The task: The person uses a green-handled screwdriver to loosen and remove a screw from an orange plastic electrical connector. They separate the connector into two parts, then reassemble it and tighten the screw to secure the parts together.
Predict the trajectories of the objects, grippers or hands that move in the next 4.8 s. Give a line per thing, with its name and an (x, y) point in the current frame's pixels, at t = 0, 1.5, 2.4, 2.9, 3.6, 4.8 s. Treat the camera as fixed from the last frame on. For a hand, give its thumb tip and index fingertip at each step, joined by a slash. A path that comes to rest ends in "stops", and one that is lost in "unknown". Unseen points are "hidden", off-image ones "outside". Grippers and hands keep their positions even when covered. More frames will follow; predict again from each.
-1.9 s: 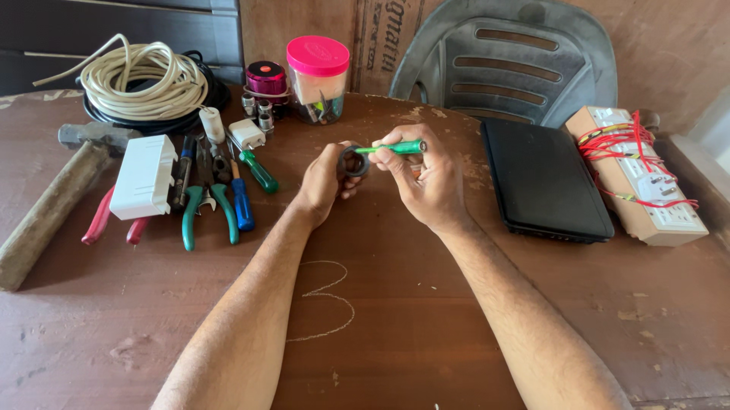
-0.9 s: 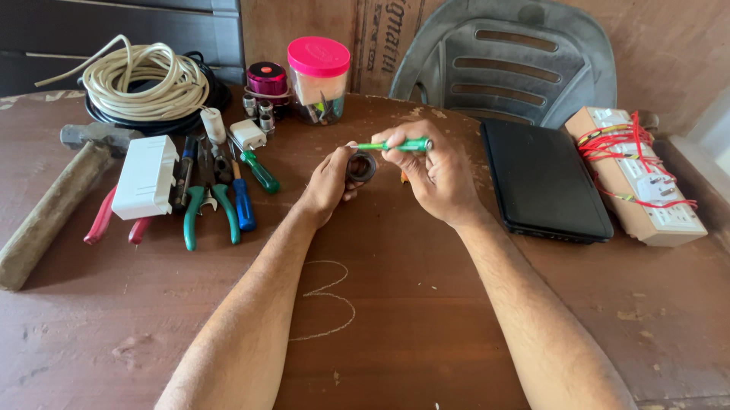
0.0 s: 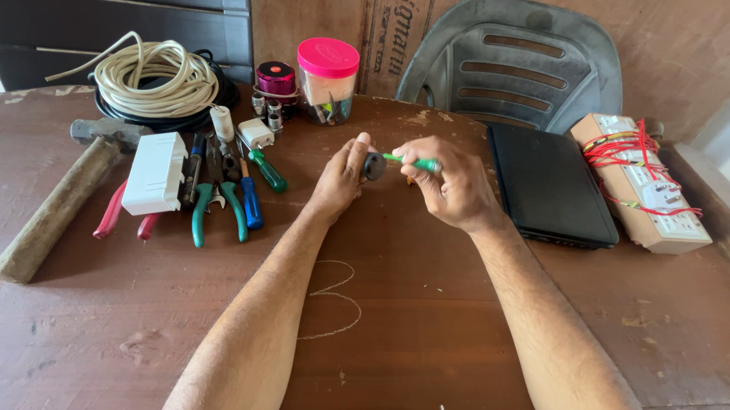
small green-handled tester screwdriver: (411, 162) (433, 151) (417, 154) (421, 151) (415, 152) (410, 154)
left hand: (363, 136)/(375, 157) (365, 151)/(384, 139) (362, 149)/(377, 144) stops
right hand: (401, 166)/(407, 158) (430, 150)/(434, 146) (409, 156)/(414, 151) (409, 151)/(417, 148) (406, 152)/(411, 147) (404, 156)/(412, 151)

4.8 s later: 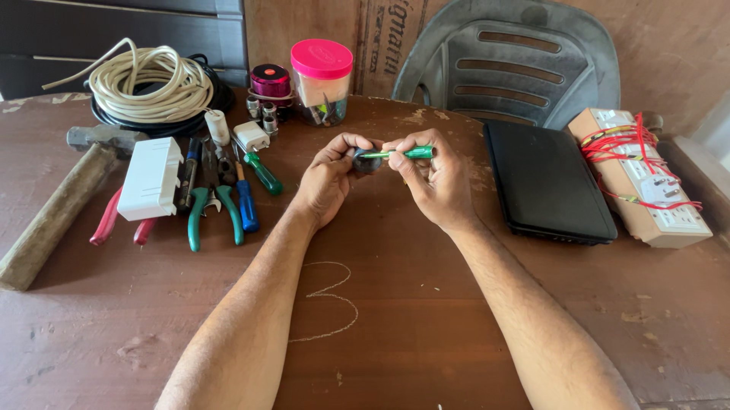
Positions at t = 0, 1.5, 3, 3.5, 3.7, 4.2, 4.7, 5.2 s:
small green-handled tester screwdriver: (401, 154) (402, 152) (406, 154) (457, 126) (440, 125) (438, 138) (430, 155) (401, 159)
left hand: (355, 152)/(367, 146) (351, 151)/(368, 145) (356, 148)/(370, 149) (368, 157)/(376, 147) (381, 170)/(382, 149) stops
right hand: (396, 156)/(404, 151) (391, 155)/(399, 150) (394, 158)/(405, 147) (443, 125)/(443, 106) (427, 134)/(428, 119) (438, 163)/(436, 124) (445, 177)/(431, 150) (438, 176)/(436, 174)

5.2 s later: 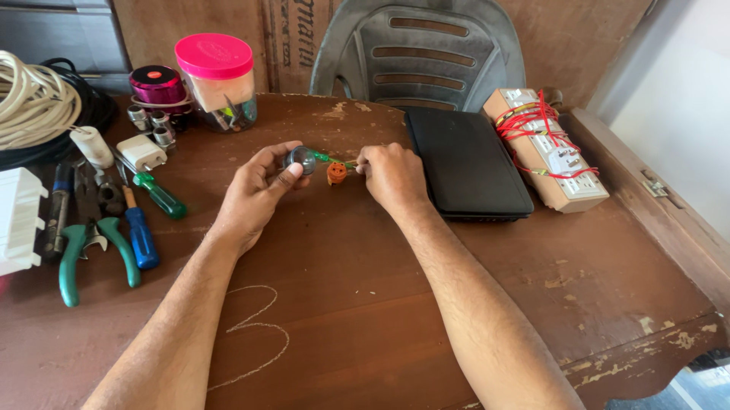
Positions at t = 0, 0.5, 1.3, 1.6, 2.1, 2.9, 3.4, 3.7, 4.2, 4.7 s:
round grey connector housing: (300, 162) (294, 160) (287, 155) (285, 155) (290, 153) (287, 156) (293, 157) (303, 159) (288, 154) (281, 153)
left hand: (298, 167)/(299, 146) (279, 155)/(296, 143) (276, 155)/(282, 137) (264, 150)/(280, 135) (273, 153)/(285, 138) (265, 148)/(282, 139) (279, 154)/(286, 145) (295, 167)/(297, 156) (279, 153)/(282, 125) (257, 143)/(282, 131)
right hand: (367, 169)/(365, 168) (310, 179)/(304, 172) (300, 166)/(306, 165) (306, 158)/(310, 164) (287, 177)/(283, 169) (328, 140)/(330, 145) (292, 172)/(303, 148) (306, 163)/(311, 150) (306, 164)/(302, 146) (298, 173)/(288, 167)

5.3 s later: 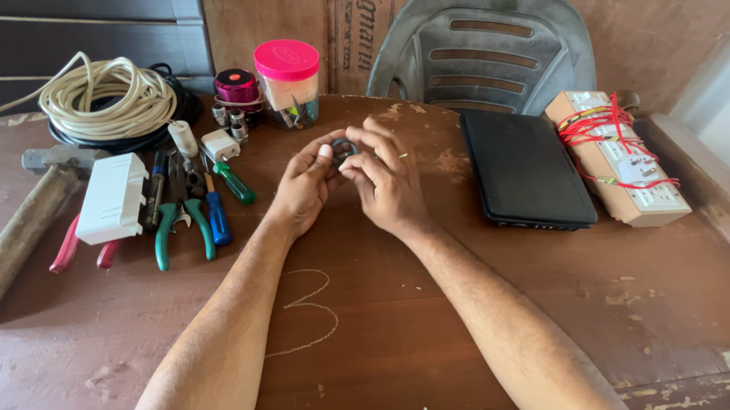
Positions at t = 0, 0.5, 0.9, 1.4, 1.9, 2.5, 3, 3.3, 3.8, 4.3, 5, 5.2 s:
round grey connector housing: (343, 151) (348, 157) (357, 178) (347, 162) (345, 161) (339, 155) (351, 154) (343, 150) (348, 153) stops
left hand: (325, 145)/(344, 132) (326, 142)/(350, 144) (356, 161)/(360, 169) (334, 140)/(345, 157) (325, 142)/(347, 156) (321, 144)/(342, 137) (337, 151)/(349, 141) (339, 152)/(340, 139) (337, 151)/(342, 139) (341, 157)/(347, 140) (332, 145)/(343, 140) (332, 145)/(344, 141)
right hand: (346, 172)/(349, 169) (366, 149)/(368, 129) (368, 168)/(370, 163) (374, 154)/(359, 130) (364, 149)/(365, 125) (338, 174)/(349, 157) (353, 172)/(351, 169) (351, 167)/(355, 159) (383, 146)/(382, 125) (351, 167)/(356, 162) (368, 150)/(374, 148) (361, 154)/(369, 149)

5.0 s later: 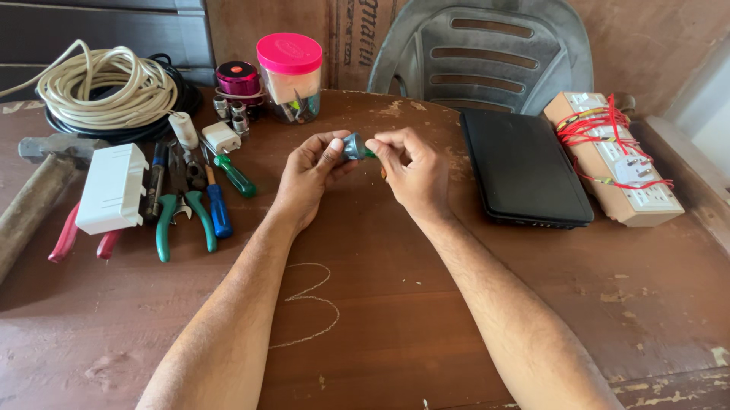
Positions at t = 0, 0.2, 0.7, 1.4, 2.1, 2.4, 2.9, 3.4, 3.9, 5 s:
round grey connector housing: (354, 147) (354, 146) (356, 150) (349, 148) (341, 146) (338, 155) (339, 154) (328, 153) (329, 153) (334, 156)
orange plastic connector insert: (393, 166) (393, 166) hidden hidden (395, 164) (388, 150) (382, 149) stops
left hand: (337, 142)/(348, 137) (337, 142)/(349, 138) (350, 155)/(354, 139) (330, 140)/(347, 134) (342, 147)/(338, 132) (342, 154)/(351, 137) (336, 149)/(349, 133) (329, 148)/(340, 136) (325, 147)/(341, 134) (328, 175)/(338, 133)
right hand: (373, 148)/(379, 146) (366, 151)/(374, 147) (363, 169)/(366, 171) (354, 168)/(355, 165) (373, 174)/(390, 146) (376, 158)/(382, 141) (372, 156)/(377, 139) (371, 157)/(374, 142) (374, 156)/(376, 141) (375, 159)/(380, 139)

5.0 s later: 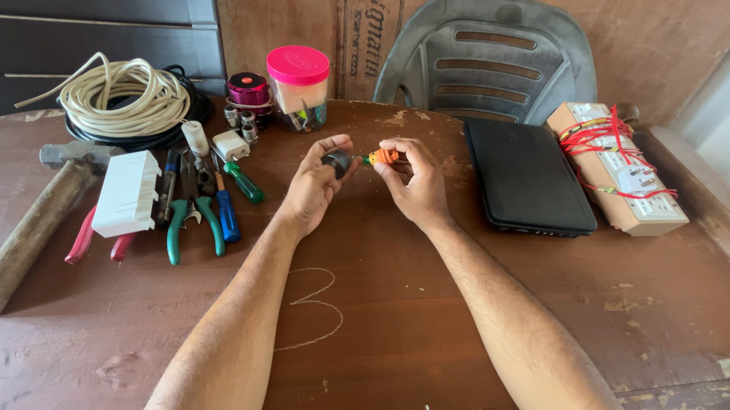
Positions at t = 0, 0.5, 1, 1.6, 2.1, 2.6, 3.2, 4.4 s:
round grey connector housing: (338, 163) (348, 160) (341, 163) (344, 177) (327, 168) (341, 177) (342, 175) (335, 171)
orange plastic connector insert: (384, 157) (389, 156) (387, 158) (379, 176) (380, 162) stops
left hand: (332, 182)/(342, 141) (368, 174)/(356, 139) (358, 163)/(357, 154) (368, 173)/(367, 161) (355, 162)/(354, 160) (370, 177)/(363, 168) (372, 178)/(363, 168) (362, 166)/(352, 165)
right hand: (378, 166)/(383, 146) (380, 167)/(389, 145) (398, 153)/(380, 148) (384, 161)/(381, 169) (392, 153)/(385, 159) (389, 152)/(383, 163) (376, 164)/(380, 157) (375, 180)/(382, 160)

